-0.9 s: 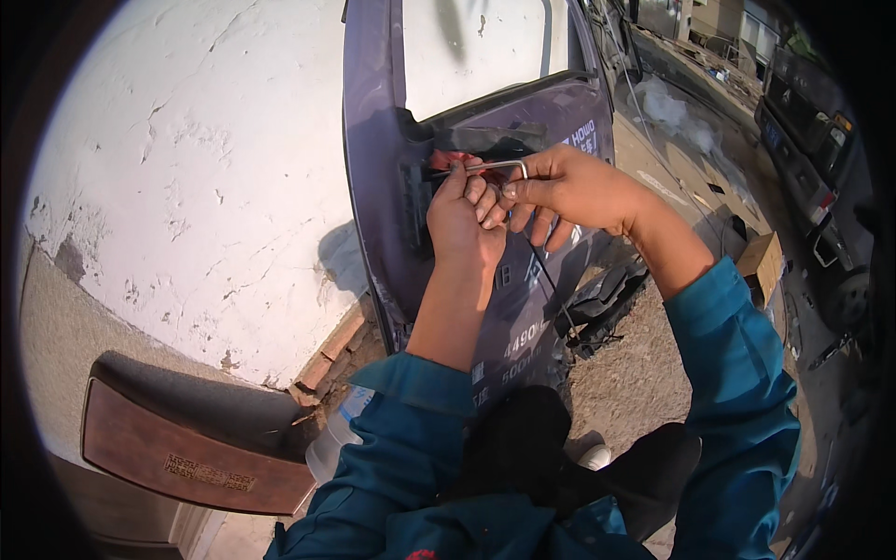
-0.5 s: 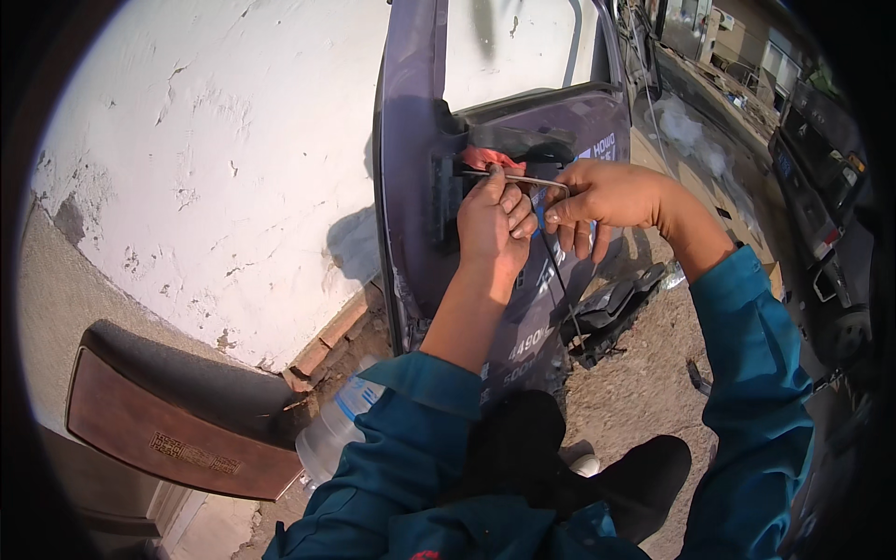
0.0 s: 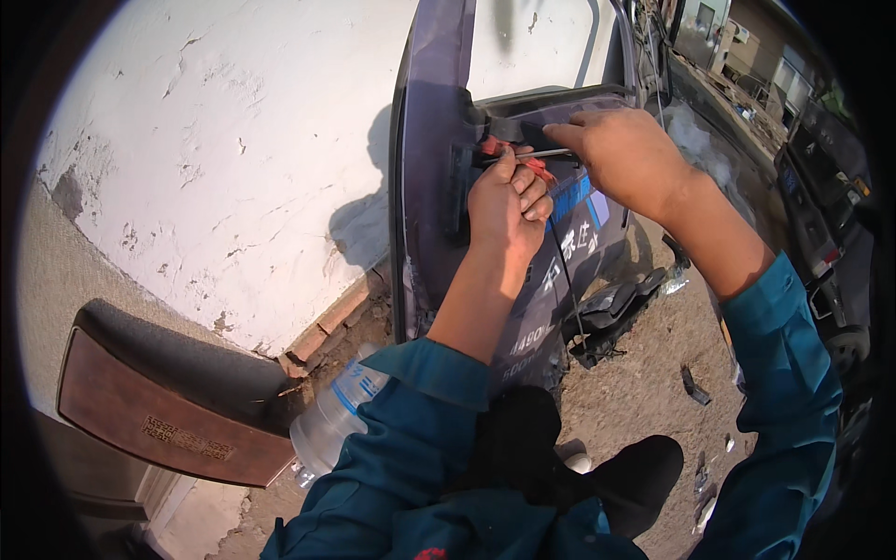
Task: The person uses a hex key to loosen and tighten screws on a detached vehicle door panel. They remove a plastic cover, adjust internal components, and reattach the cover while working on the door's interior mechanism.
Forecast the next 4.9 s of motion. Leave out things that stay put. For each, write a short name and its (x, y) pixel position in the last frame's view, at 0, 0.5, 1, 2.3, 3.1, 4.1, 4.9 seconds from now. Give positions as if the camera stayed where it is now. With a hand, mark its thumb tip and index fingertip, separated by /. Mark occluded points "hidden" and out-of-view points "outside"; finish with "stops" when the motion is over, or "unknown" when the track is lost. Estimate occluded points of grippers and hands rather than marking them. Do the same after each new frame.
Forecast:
silver L-shaped hex key: (535, 154) (537, 159) (534, 168) (540, 171) (535, 173) (530, 119) (500, 110)
left hand: (502, 148)/(523, 155) (510, 152)/(531, 154) (511, 152)/(533, 157) (504, 159)/(531, 169) (507, 159)/(540, 160) (541, 106)/(547, 134) (513, 67)/(508, 81)
right hand: (581, 156)/(564, 130) (566, 142)/(561, 176) (573, 182)/(587, 193) (581, 161)/(564, 180) (569, 189)/(549, 201) (541, 183)/(532, 183) (493, 159)/(502, 150)

